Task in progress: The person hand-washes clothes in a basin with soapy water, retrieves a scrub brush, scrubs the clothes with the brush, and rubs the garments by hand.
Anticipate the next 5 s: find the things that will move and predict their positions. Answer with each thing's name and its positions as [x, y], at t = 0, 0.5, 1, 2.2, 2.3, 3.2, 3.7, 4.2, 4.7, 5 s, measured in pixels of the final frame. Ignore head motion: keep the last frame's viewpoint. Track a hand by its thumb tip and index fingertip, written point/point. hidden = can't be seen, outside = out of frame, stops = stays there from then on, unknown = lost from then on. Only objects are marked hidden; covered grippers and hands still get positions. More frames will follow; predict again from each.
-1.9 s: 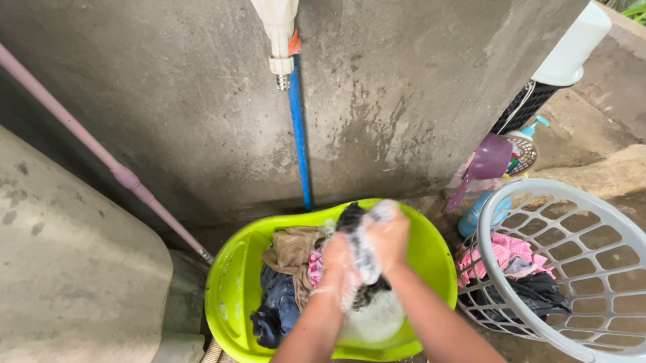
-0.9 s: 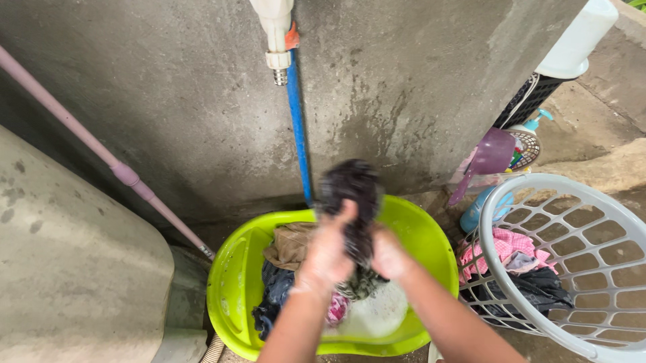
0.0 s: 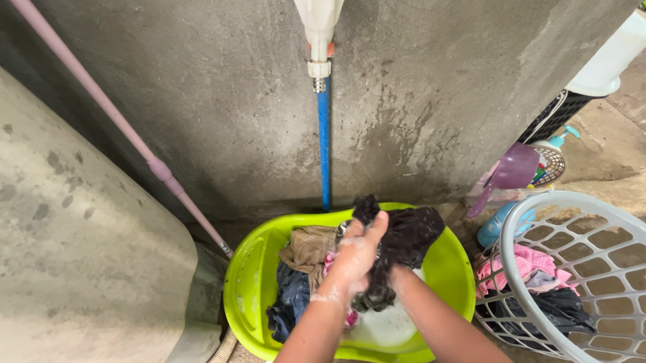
black wet garment: [396, 247] [387, 249] [404, 256] [363, 282] [371, 268] [363, 225] [367, 234] [368, 252] [358, 254] [358, 256]
left hand: [381, 217]/[382, 216] [403, 263]/[372, 234] [373, 212]/[359, 217] [340, 224]/[363, 225] [342, 223]/[365, 224] [268, 233]/[280, 251] [196, 246]/[227, 238] [361, 222]/[371, 246] [337, 222]/[358, 225] [359, 231]/[365, 230]
right hand: [375, 224]/[358, 224] [386, 222]/[363, 217] [387, 222]/[357, 219] [367, 239]/[373, 223] [378, 216]/[380, 225] [462, 157]/[467, 127] [533, 85]/[546, 60] [345, 286]/[374, 252] [332, 261]/[333, 252] [384, 210]/[380, 218]

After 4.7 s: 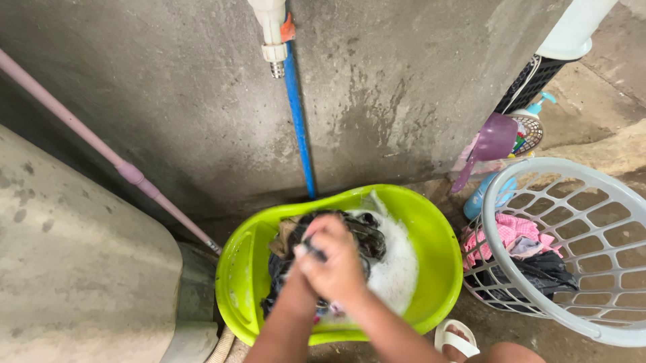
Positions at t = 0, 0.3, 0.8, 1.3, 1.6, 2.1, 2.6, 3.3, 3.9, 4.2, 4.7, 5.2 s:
black wet garment: [341, 244] [343, 246] [345, 236] [323, 226] [342, 243] [340, 241] [326, 232] [326, 243] [334, 239] [337, 230] [334, 239] [332, 240]
left hand: [318, 213]/[341, 214] [343, 220]/[349, 219] [262, 184]/[286, 188] [227, 172]/[281, 171] [303, 211]/[330, 217] [325, 204]/[339, 208] [317, 221]/[316, 226] [336, 245]/[326, 240] [317, 201]/[340, 201] [257, 184]/[317, 169] [305, 206]/[334, 214] [329, 220]/[338, 218]
right hand: [313, 253]/[313, 245] [365, 197]/[363, 206] [380, 205]/[390, 198] [361, 231]/[359, 220] [298, 276]/[303, 268] [326, 228]/[331, 230] [369, 206]/[368, 180] [289, 272]/[291, 254] [347, 227]/[352, 211] [332, 249]/[358, 224] [309, 247]/[314, 241] [342, 224]/[347, 223]

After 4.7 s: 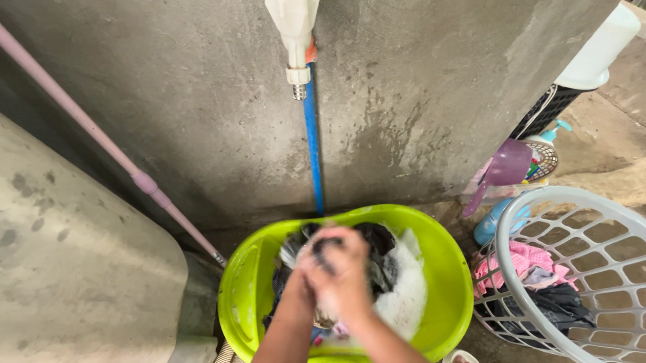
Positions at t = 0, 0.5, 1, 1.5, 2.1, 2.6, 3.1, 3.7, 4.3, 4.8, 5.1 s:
black wet garment: [343, 254] [341, 255] [346, 238] [340, 250] [340, 255] [342, 241] [319, 265] [350, 247] [339, 240] [345, 254] [342, 261]
left hand: [316, 220]/[344, 228] [339, 234]/[348, 232] [258, 210]/[314, 217] [277, 212]/[315, 223] [343, 218]/[360, 226] [342, 224]/[353, 225] [264, 212]/[292, 212] [333, 230]/[351, 229] [274, 200]/[333, 195] [307, 230]/[323, 222] [340, 225]/[352, 223]
right hand: [319, 261]/[324, 255] [352, 239]/[357, 238] [401, 213]/[400, 212] [371, 238]/[367, 224] [354, 244]/[354, 234] [365, 238]/[377, 198] [354, 244]/[356, 238] [361, 228]/[364, 233] [347, 264]/[359, 255] [305, 264]/[312, 249] [359, 237]/[357, 222]

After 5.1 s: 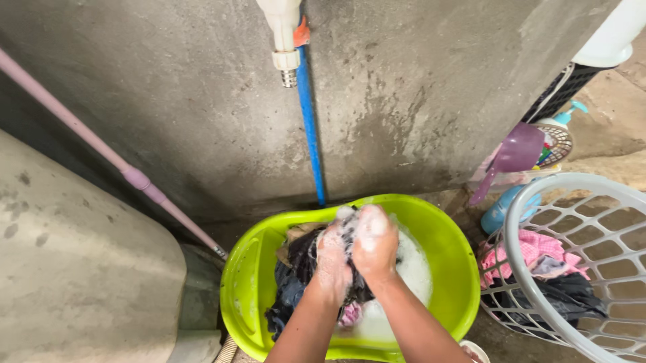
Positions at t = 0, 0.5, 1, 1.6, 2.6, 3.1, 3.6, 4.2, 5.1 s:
black wet garment: [343, 252] [366, 257] [356, 253] [338, 250] [339, 250] [354, 245] [348, 241] [339, 241] [356, 241]
left hand: [341, 215]/[354, 214] [327, 237]/[325, 232] [370, 272]/[353, 268] [366, 281]/[353, 276] [346, 223]/[369, 227] [325, 209]/[343, 212] [368, 245]/[369, 234] [330, 206]/[347, 207] [310, 186]/[358, 183]
right hand: [360, 228]/[359, 213] [401, 222]/[408, 214] [381, 288]/[375, 251] [391, 280]/[384, 251] [354, 262]/[360, 240] [382, 223]/[384, 211] [369, 224]/[379, 185] [329, 246]/[335, 235] [388, 224]/[399, 208]

